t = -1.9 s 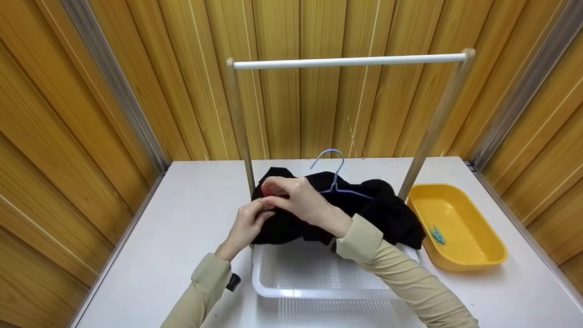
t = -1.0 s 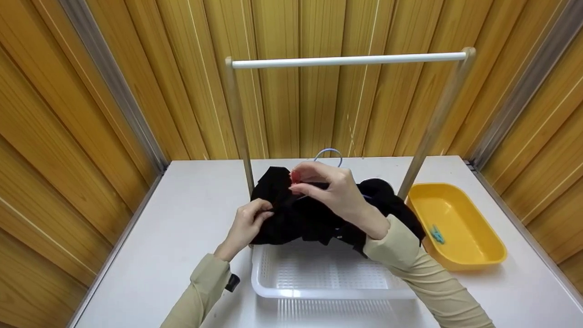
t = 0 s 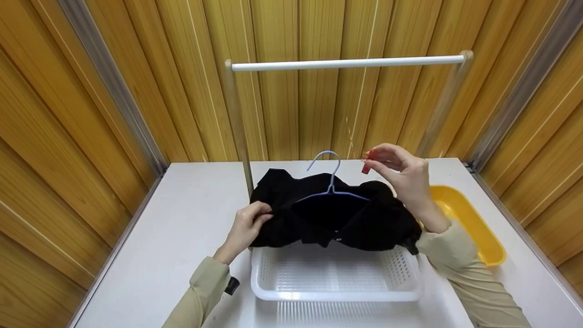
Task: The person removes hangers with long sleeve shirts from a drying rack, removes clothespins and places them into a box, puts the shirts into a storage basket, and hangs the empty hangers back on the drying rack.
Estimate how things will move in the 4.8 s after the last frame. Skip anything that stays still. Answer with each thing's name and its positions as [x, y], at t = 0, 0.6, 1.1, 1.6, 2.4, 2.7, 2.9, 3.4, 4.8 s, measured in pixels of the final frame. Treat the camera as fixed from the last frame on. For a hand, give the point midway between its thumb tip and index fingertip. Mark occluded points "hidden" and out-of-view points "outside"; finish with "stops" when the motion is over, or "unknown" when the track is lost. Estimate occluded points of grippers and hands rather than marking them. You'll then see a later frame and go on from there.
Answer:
red clothespin: [368, 163] [403, 168] [423, 178] [434, 186] [437, 203] [435, 209] [434, 215] [434, 222] [436, 226]
right hand: [376, 161] [412, 163] [429, 173] [438, 181] [436, 203] [433, 209] [431, 216] [434, 223] unknown

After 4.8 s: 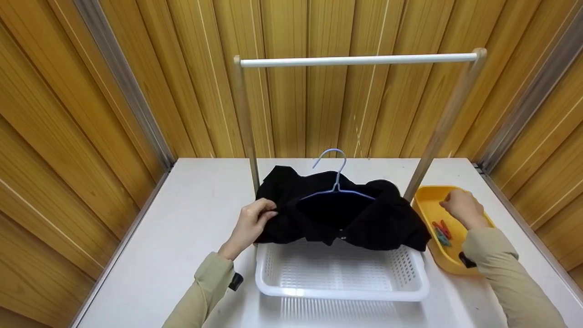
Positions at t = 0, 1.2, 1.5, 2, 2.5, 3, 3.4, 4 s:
blue wire hanger: [337, 190] [337, 189] [337, 190] [343, 188] [349, 183] [347, 181] stops
left hand: [282, 215] [281, 214] [282, 214] [284, 211] [277, 211] [281, 204] [291, 195] [303, 190]

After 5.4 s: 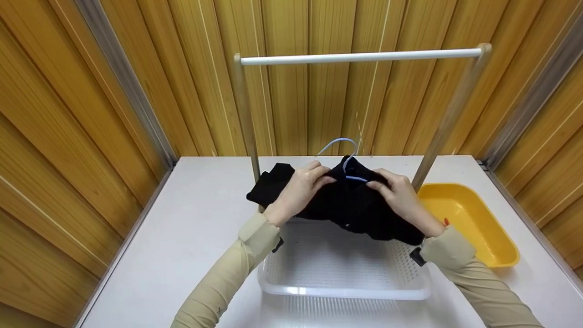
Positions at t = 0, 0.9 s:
right hand: [373, 183] [387, 185]

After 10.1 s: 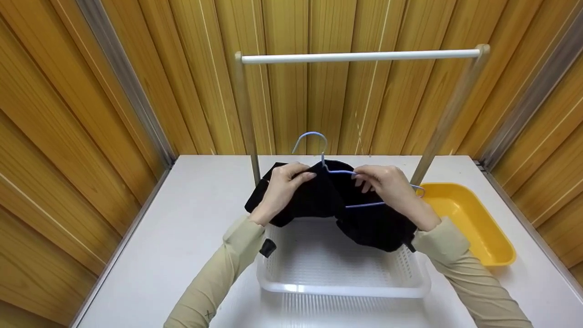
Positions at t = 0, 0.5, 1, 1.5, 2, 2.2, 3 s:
blue wire hanger: [327, 170] [336, 168] [359, 157] [383, 145] [397, 133] [396, 131] hidden
left hand: [320, 178] [317, 179] [309, 180] [296, 176] stops
right hand: [361, 179] [373, 176] [394, 165] [420, 157] [431, 150] [430, 151] unknown

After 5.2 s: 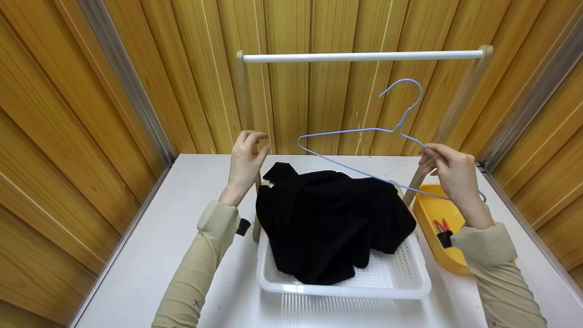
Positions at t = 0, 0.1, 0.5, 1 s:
left hand: [274, 145] [268, 140] [252, 126] unknown

